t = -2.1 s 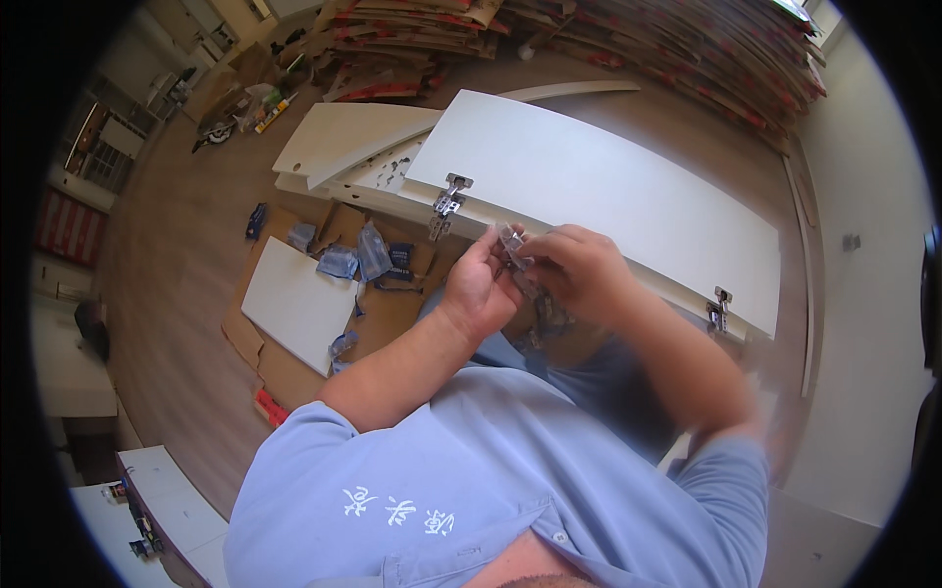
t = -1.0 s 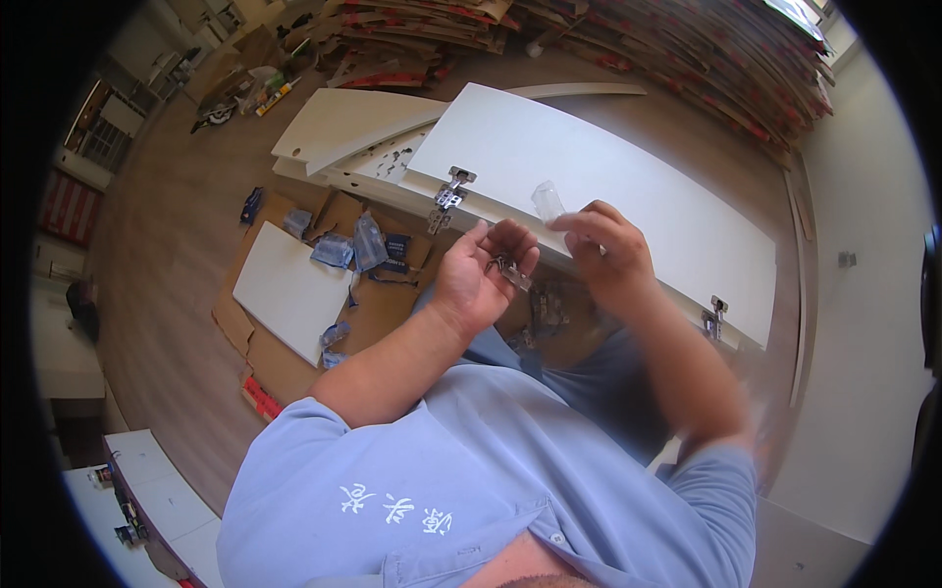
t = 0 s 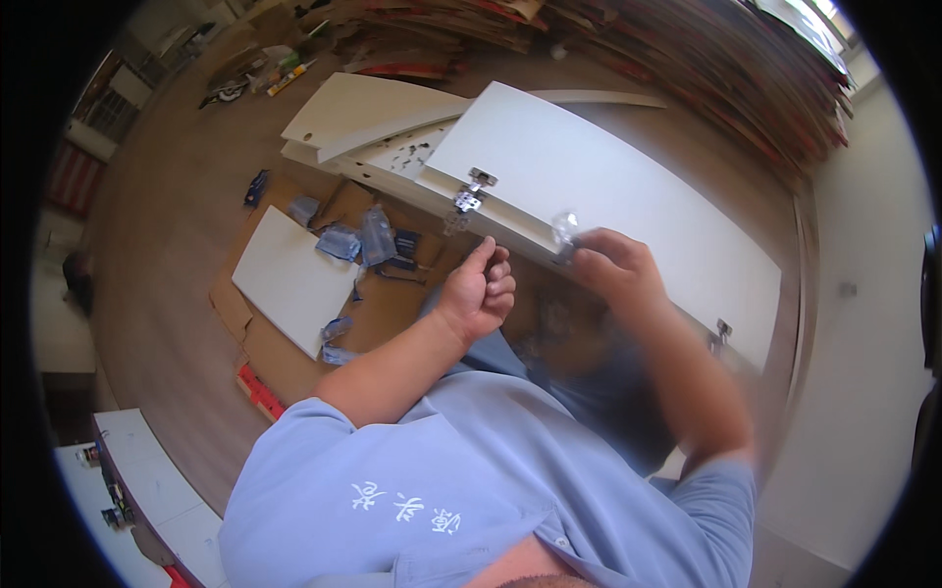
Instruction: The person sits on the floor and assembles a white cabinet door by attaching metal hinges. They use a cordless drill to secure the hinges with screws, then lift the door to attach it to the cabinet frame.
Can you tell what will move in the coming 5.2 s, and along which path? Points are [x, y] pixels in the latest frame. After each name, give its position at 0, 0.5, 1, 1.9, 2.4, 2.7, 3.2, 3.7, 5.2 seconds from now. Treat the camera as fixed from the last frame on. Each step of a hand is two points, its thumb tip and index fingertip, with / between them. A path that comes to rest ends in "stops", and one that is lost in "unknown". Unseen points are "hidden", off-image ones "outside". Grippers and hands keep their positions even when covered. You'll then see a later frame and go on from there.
white cabinet door with hinges: [618, 203] [618, 203] [618, 203] [618, 203] [618, 203] [618, 203] [618, 203] [618, 203] [622, 223]
small clear plastic bag: [564, 229] [623, 221] [635, 214] [641, 226] hidden hidden hidden hidden hidden
handful of small screws: [461, 239] [387, 191] [398, 165] [416, 149] stops
small metal hinge cover plate: [565, 254] hidden hidden hidden hidden hidden [627, 288] hidden hidden
left hand: [486, 241]/[499, 251] [376, 177]/[384, 181] [384, 155]/[392, 158] [372, 136]/[388, 136] [558, 312]/[571, 278] [524, 323]/[530, 309] [403, 282]/[406, 281] [357, 317]/[356, 310] [453, 152]/[429, 145]
right hand: [578, 255]/[575, 250] [642, 250]/[636, 249] [657, 245]/[647, 241] [642, 273]/[639, 263] [554, 315]/[554, 303] [536, 332]/[537, 323] [643, 274]/[630, 283] [644, 475]/[637, 475] [731, 335]/[746, 337]

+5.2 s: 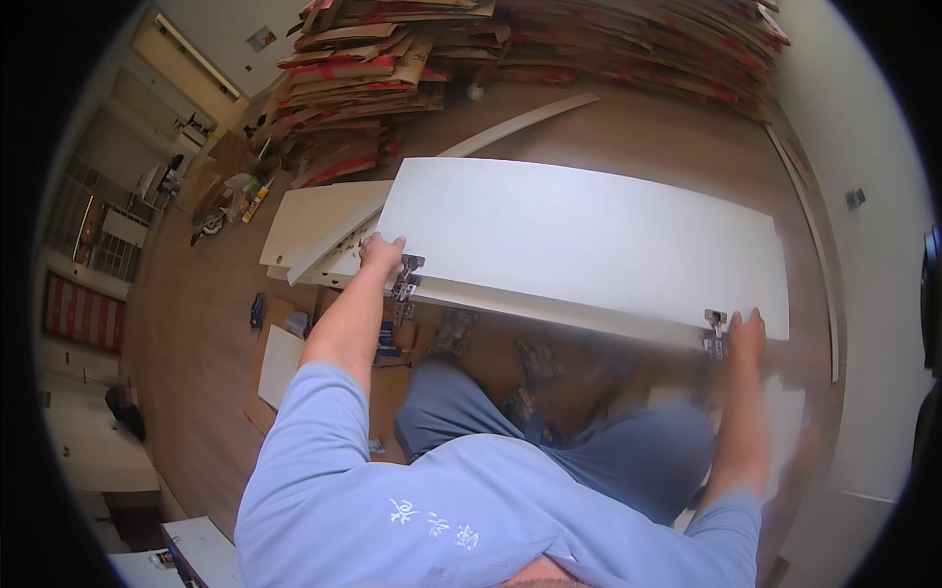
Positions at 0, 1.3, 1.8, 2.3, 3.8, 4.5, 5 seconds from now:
white cabinet door with hinges: [589, 240] [553, 255] [580, 120] [579, 14] [624, 32] [597, 96] [518, 95]
left hand: [397, 239]/[376, 238] [357, 303]/[359, 322] [323, 293]/[351, 271] [345, 251]/[391, 197] [468, 229]/[451, 197] [482, 239]/[480, 216] [314, 79]/[297, 57]
right hand: [737, 314]/[756, 309] [772, 264]/[760, 267] unknown

